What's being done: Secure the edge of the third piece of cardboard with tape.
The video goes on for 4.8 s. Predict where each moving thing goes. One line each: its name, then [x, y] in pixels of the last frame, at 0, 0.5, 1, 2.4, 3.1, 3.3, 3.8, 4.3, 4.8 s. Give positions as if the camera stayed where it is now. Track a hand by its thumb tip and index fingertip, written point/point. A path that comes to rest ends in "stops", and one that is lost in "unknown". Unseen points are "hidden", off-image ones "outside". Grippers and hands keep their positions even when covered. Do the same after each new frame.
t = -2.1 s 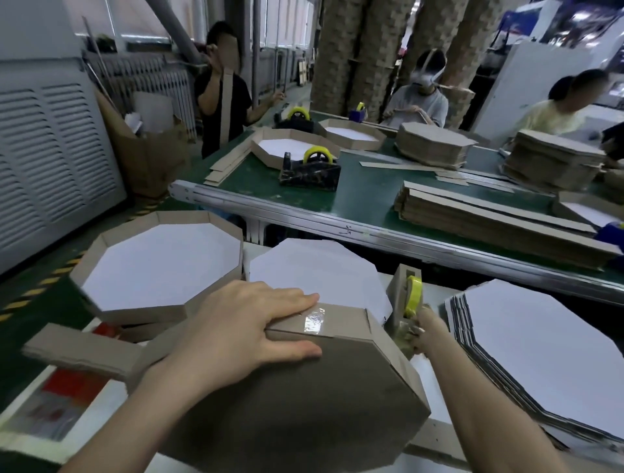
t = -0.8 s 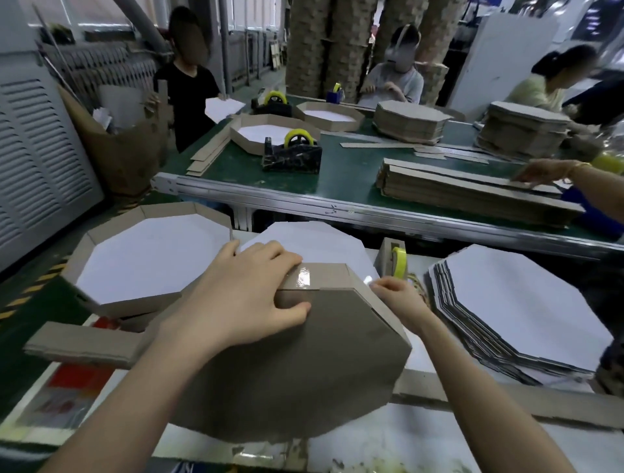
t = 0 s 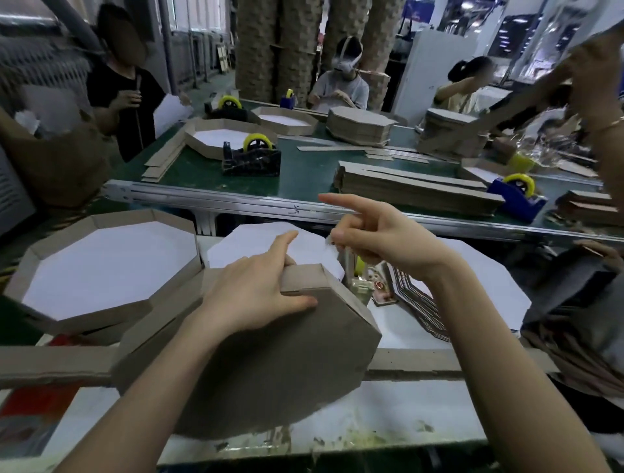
octagonal cardboard tray with white inside: [255, 356] [255, 358] [255, 359] [264, 350] [267, 330] [270, 331] [269, 332] [259, 343] [246, 350]
short piece of clear tape: [330, 239] [326, 267] [322, 273] hidden hidden hidden hidden hidden hidden
short piece of clear tape: hidden hidden hidden hidden hidden [363, 272] [368, 313] [332, 243] [315, 272]
left hand: [320, 299]/[302, 225] [316, 298]/[298, 223] [316, 302]/[315, 268] [311, 300]/[303, 262] [320, 288]/[314, 257] [323, 288]/[318, 260] [319, 288]/[317, 258] [306, 287]/[305, 238] [299, 291]/[295, 240]
right hand: [332, 233]/[318, 197] [326, 265]/[305, 234] [326, 268]/[307, 248] [359, 283]/[355, 277] [355, 281]/[360, 285] [362, 273]/[366, 284] [363, 315]/[360, 318] [332, 230]/[336, 205] [315, 259]/[304, 236]

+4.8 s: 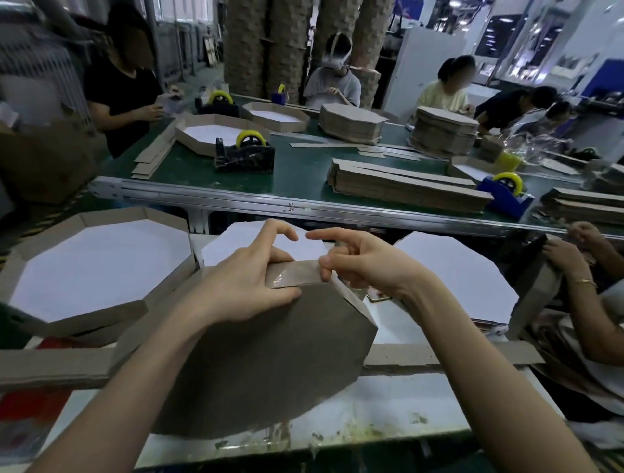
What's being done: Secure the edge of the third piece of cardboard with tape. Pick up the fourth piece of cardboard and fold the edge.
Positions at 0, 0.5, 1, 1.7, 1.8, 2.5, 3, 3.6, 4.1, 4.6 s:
octagonal cardboard tray with white inside: [251, 351] [251, 354] [248, 356] [274, 340] [281, 302] [114, 210] [90, 239] [94, 247] [111, 246] [106, 246]
short piece of clear tape: [317, 271] [321, 275] [321, 285] hidden hidden hidden hidden hidden hidden hidden
left hand: [302, 291]/[298, 240] [301, 292]/[315, 276] [292, 299]/[306, 283] [286, 312]/[288, 214] [268, 277]/[264, 167] [41, 230]/[52, 237] [58, 274]/[50, 274] [117, 296]/[115, 301] [105, 300]/[116, 303] [86, 304]/[103, 308]
right hand: [317, 259]/[305, 236] [326, 268]/[314, 254] [320, 285]/[326, 298] [317, 304]/[309, 274] [298, 271]/[292, 236] [151, 266]/[144, 247] [137, 273]/[138, 271] [135, 280]/[135, 283] [156, 274]/[160, 275] [157, 275]/[158, 278]

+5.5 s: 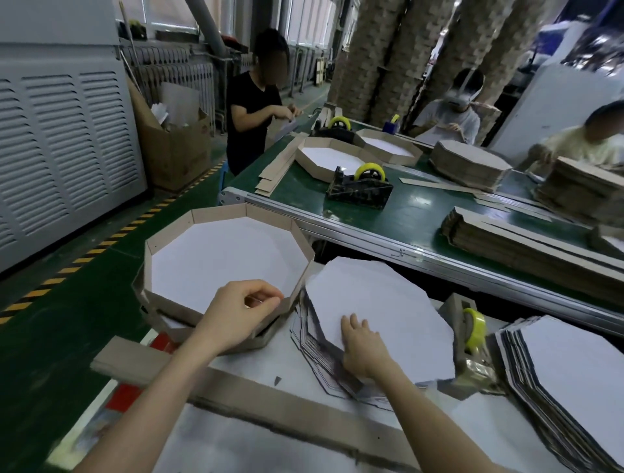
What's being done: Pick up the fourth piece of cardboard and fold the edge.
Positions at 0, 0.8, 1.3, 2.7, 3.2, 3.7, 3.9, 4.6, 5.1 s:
octagonal cardboard sheet, white on one side: [380, 317] [406, 469] outside outside [399, 426] [377, 431] [379, 440] [398, 453] [390, 455]
long creased cardboard strip: [302, 410] [302, 410] [302, 410] [397, 359] [496, 338] [442, 319] [476, 327] [582, 438] [513, 389]
left hand: [276, 298]/[283, 299] outside/[391, 392] outside [375, 466]/[371, 441] [407, 387]/[404, 338] [391, 405]/[338, 269] [387, 412]/[335, 271] [449, 413]/[428, 291] [424, 397]/[439, 338]
right hand: [346, 349]/[348, 319] outside outside [368, 367]/[371, 355] [501, 357]/[491, 325] [438, 324]/[426, 304] [448, 334]/[435, 308] [437, 256]/[420, 251] [377, 284]/[372, 288]

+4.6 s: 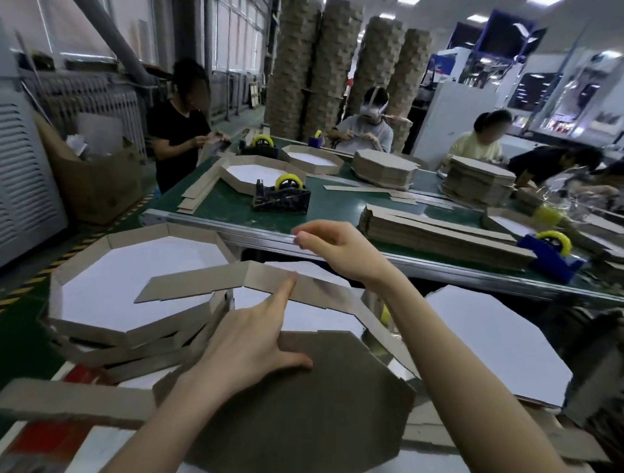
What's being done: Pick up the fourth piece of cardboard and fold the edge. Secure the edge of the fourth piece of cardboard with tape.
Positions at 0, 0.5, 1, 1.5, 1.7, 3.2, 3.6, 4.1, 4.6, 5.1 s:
octagonal cardboard sheet, white on one side: [297, 410] [285, 412] [271, 408] [263, 415] [261, 416] [277, 419] [295, 413] [303, 408] [305, 404] [303, 408]
long creased cardboard strip: [395, 346] [365, 329] [400, 346] [387, 357] [382, 356] [403, 370] [390, 362] [387, 356] [392, 367] [390, 373]
left hand: [318, 357]/[293, 263] [294, 347]/[297, 296] [257, 360]/[252, 346] [253, 363]/[230, 317] [253, 364]/[232, 299] [290, 355]/[305, 339] [294, 360]/[306, 342] [300, 355]/[312, 337] [309, 357]/[320, 340] [310, 360]/[322, 342]
right hand: [298, 235]/[291, 234] [258, 266]/[257, 271] [308, 292]/[304, 295] [299, 305]/[296, 307] [294, 309]/[292, 310] [374, 288]/[374, 293] [396, 337]/[401, 326] [388, 330]/[385, 331] [388, 334]/[389, 330] [389, 347]/[389, 344]

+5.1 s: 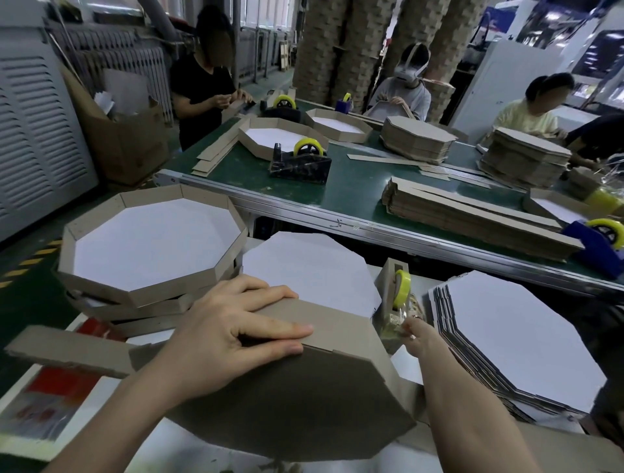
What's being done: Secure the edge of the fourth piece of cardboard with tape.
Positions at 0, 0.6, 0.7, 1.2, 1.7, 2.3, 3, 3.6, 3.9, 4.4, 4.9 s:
octagonal cardboard sheet, white on one side: [288, 398] [296, 398] [291, 396] [261, 414] [249, 431] [239, 434] [237, 438] [232, 448] [234, 442] [234, 441] [244, 436]
long creased cardboard strip: [392, 373] [392, 365] [392, 362] [387, 379] [386, 395] [381, 394] [299, 342] outside outside [343, 360] [388, 418]
short piece of clear tape: [402, 314] [365, 312] [357, 312] [295, 308] [323, 234] [307, 263] [279, 323] [283, 371] stops
left hand: [301, 345]/[318, 326] [310, 340]/[325, 325] [302, 337]/[317, 321] [273, 350]/[291, 322] [272, 364]/[291, 342] [268, 352]/[291, 327] [265, 352]/[277, 322] [257, 353]/[290, 337] [260, 352]/[289, 332] [259, 355]/[291, 334] [261, 357]/[286, 318]
right hand: [401, 331]/[401, 328] [384, 344]/[384, 345] [365, 323]/[367, 329] [295, 311]/[274, 270] [308, 273]/[300, 258] [312, 268]/[304, 270] [302, 329]/[289, 325] [310, 393]/[282, 379] [309, 395]/[269, 399] [361, 312]/[339, 306] [308, 316]/[306, 330]

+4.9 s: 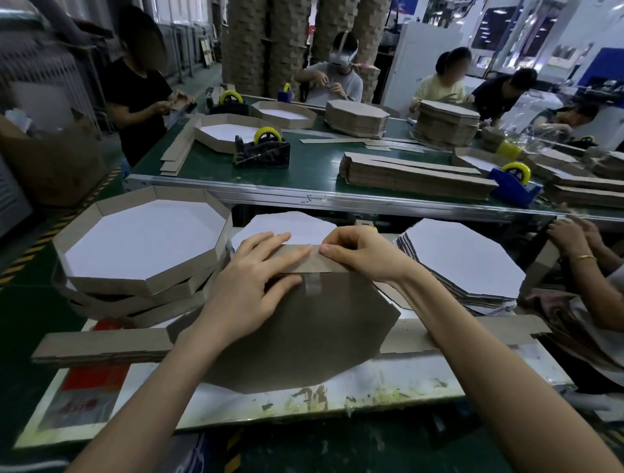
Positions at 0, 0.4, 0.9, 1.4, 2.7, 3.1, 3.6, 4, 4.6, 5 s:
octagonal cardboard sheet, white on one side: [294, 332] [299, 332] [296, 330] [295, 330] [301, 335] [317, 317] [305, 334] [306, 334] [314, 324] [331, 305]
long creased cardboard strip: [388, 291] [334, 266] [315, 261] [315, 261] [396, 297] [431, 298] [393, 296] [402, 296] [409, 291] [406, 274]
left hand: [295, 275]/[306, 245] [317, 261]/[322, 264] [298, 286]/[288, 229] [294, 276]/[290, 267] [363, 295]/[337, 226] [324, 288]/[292, 226] [277, 305]/[249, 253] [319, 287]/[298, 253] [318, 278]/[324, 259] [323, 271]/[332, 256]
right hand: [319, 246]/[320, 254] [321, 248]/[323, 257] [320, 248]/[325, 257] [320, 249]/[324, 257] [330, 256]/[333, 269] [344, 243]/[354, 260] [297, 260]/[310, 265] [320, 248]/[341, 268] [366, 225]/[361, 235] [378, 264]/[381, 261]

